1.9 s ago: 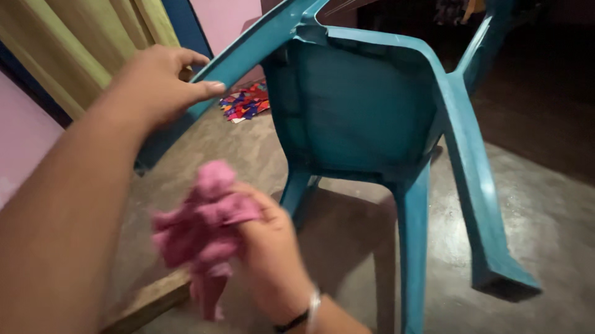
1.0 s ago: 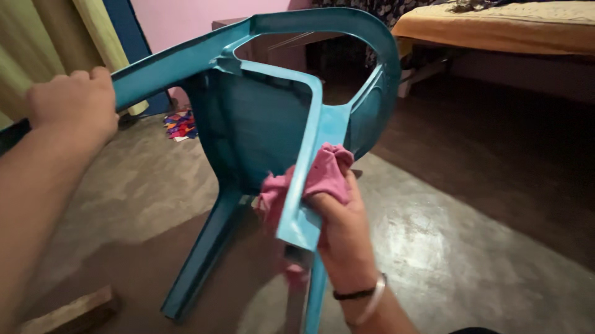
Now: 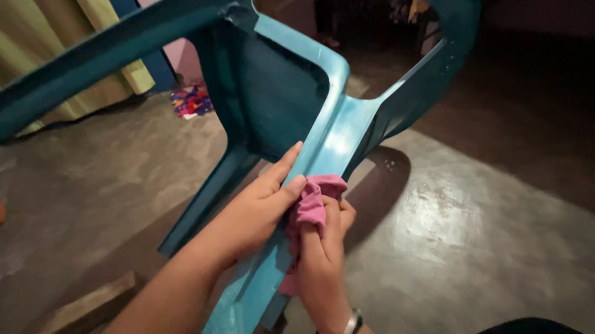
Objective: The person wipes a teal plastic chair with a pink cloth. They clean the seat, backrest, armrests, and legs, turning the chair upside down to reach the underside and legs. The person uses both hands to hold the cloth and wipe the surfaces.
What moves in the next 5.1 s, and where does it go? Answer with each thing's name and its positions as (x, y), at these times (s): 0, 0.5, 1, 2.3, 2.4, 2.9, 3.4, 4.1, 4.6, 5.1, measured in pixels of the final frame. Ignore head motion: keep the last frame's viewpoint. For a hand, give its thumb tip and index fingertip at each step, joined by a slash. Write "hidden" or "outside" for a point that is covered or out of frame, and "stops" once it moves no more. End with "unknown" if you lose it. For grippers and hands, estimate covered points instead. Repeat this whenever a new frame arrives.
teal plastic chair: (284, 107) (287, 114) (236, 90) (254, 95) (252, 95) (259, 101) (272, 107) (289, 104) (231, 71) (285, 76)
pink cloth: (314, 204) (292, 218) (300, 106) (280, 171) (265, 184) (333, 163) (334, 129) (307, 207) (220, 227) (154, 87)
left hand: (299, 177)/(300, 147) (277, 172)/(289, 150) (251, 103)/(282, 99) (267, 169)/(294, 178) (230, 156)/(255, 156) (319, 89)/(339, 80) (331, 124)/(341, 104) (297, 207)/(326, 209) (182, 167)/(206, 166) (138, 19)/(170, 30)
right hand: (305, 221)/(303, 201) (299, 210)/(290, 183) (321, 64)/(298, 36) (328, 104)/(328, 79) (330, 92)/(329, 80) (317, 105)/(330, 81) (339, 104)/(351, 82) (346, 101)/(344, 86) (296, 135)/(278, 65) (283, 15)/outside

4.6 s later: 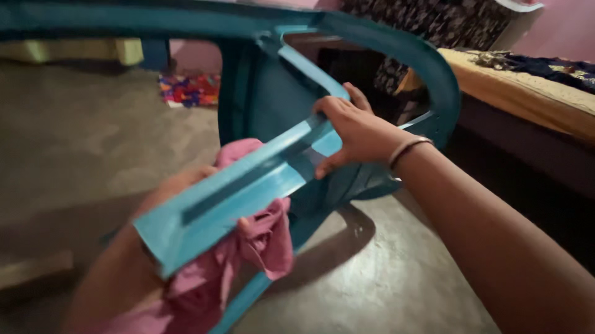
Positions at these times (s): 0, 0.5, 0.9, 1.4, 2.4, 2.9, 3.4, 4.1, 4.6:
teal plastic chair: (288, 111) (329, 135) (354, 128) (352, 109) (352, 123) (315, 158) (303, 190) (318, 190) (323, 188)
pink cloth: (242, 246) (234, 108) (289, 82) (364, 157) (379, 165) (354, 197) (388, 161) (428, 130) (408, 146)
left hand: (221, 180)/(240, 184) (247, 52)/(268, 70) outside (373, 115)/(382, 113) (364, 161)/(371, 154) (338, 197)/(353, 184) (386, 155)/(393, 142) (435, 110)/(460, 130) (418, 132)/(438, 155)
right hand: (320, 179)/(318, 116) (335, 81)/(367, 66) (377, 55)/(402, 63) (413, 49)/(419, 64) (465, 65)/(444, 77) (451, 125)/(427, 132) (451, 182)/(427, 181) (508, 121)/(510, 108) (481, 71)/(483, 63)

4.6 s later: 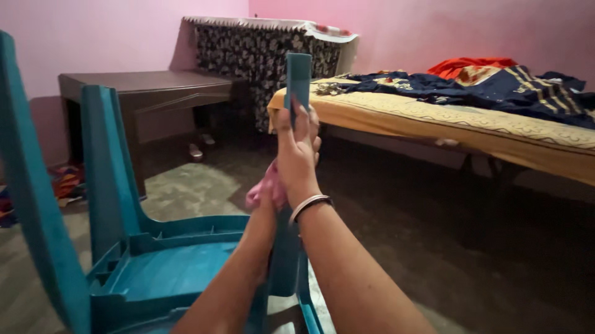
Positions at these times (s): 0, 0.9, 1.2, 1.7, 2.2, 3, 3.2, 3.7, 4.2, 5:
teal plastic chair: (191, 269) (187, 277) (207, 268) (207, 268) (172, 274) (161, 273) (158, 282) stops
pink cloth: (267, 190) (265, 223) (243, 196) (303, 90) (288, 165) (307, 116) (302, 181) (302, 107) (280, 219) (242, 272)
left hand: (268, 177)/(297, 189) (275, 225)/(289, 237) (249, 167)/(261, 172) (278, 171)/(272, 160) (258, 290)/(225, 264) (248, 300)/(224, 279) (247, 303)/(223, 281) (238, 312)/(216, 289) (237, 314)/(215, 289) (231, 310)/(217, 288)
right hand: (289, 117)/(295, 106) (307, 112)/(304, 112) (292, 137)/(312, 122) (330, 60)/(327, 29) (261, 199)/(253, 168) (286, 149)/(283, 122) (267, 236)/(281, 227) (269, 156)/(281, 139) (257, 256)/(261, 251) (239, 309)/(233, 289)

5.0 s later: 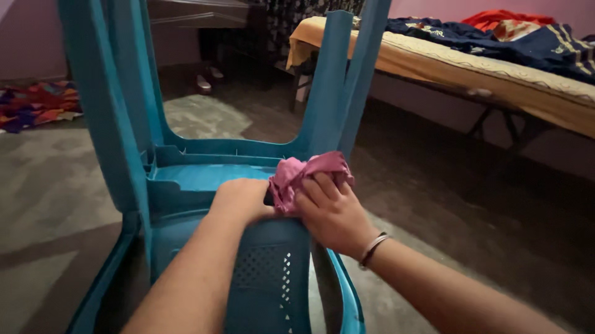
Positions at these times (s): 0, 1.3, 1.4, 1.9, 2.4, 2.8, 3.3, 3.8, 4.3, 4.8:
teal plastic chair: (218, 186) (270, 176) (270, 172) (252, 175) (230, 162) (215, 160) (218, 178) (235, 182) (224, 175) (224, 175)
pink cloth: (307, 178) (355, 88) (359, 22) (331, 159) outside outside (329, 138) (334, 167) (283, 178) (266, 178)
left hand: (284, 216)/(266, 198) (293, 222)/(273, 195) (293, 221)/(273, 195) (288, 221)/(268, 196) (287, 216)/(264, 191) (282, 213)/(260, 189) (287, 217)/(261, 191) (262, 211)/(228, 189) (251, 206)/(236, 170) (235, 134)/(256, 141)
right hand: (303, 210)/(300, 191) (317, 117)/(322, 93) (329, 46)/(367, 14) (306, 188)/(330, 151) (347, 16)/outside (330, 26)/outside (308, 177)/(305, 160) (293, 178)/(293, 176) (326, 141)/(309, 138) (310, 149)/(308, 140)

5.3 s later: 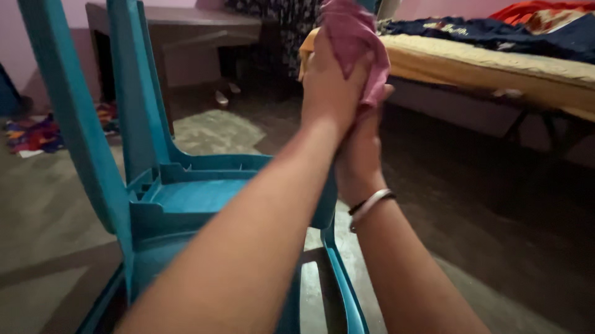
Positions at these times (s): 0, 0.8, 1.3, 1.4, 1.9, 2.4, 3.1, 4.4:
teal plastic chair: (214, 204) (242, 203) (306, 185) (312, 188) (265, 194) (297, 182) (274, 190) (220, 198)
pink cloth: (355, 46) (322, 172) (331, 5) (335, 36) (310, 147) (373, 52) (328, 148) (285, 175)
left hand: (356, 57)/(319, 27) (324, 184)/(316, 168) outside/(361, 5) (346, 6)/(367, 34) (324, 132)/(334, 137) (350, 48)/(370, 3) (331, 164)/(343, 130) (214, 218)/(199, 186)
right hand: (393, 94)/(356, 76) (359, 119)/(354, 103) (355, 128)/(349, 116) (355, 128)/(349, 119) (380, 133)/(366, 128) (384, 134)/(352, 129) (382, 142)/(352, 128) (270, 208)/(264, 196)

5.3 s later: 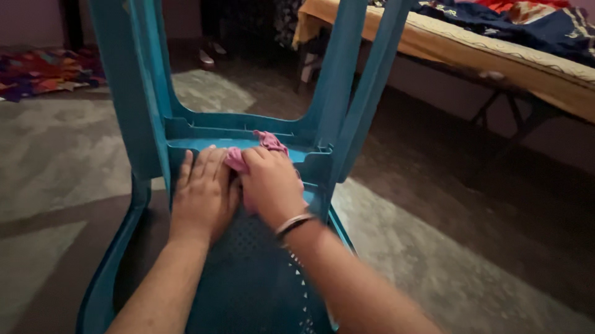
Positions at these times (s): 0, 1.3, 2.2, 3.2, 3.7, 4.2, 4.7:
pink cloth: (260, 156) (287, 167) (299, 169) (325, 185) (315, 155) (316, 167) (322, 179)
right hand: (245, 169)/(242, 161) (272, 187)/(277, 164) (281, 182)/(282, 170) (316, 164)/(320, 152) (303, 147)/(299, 138) (310, 170)/(301, 153) (313, 171)/(307, 163)

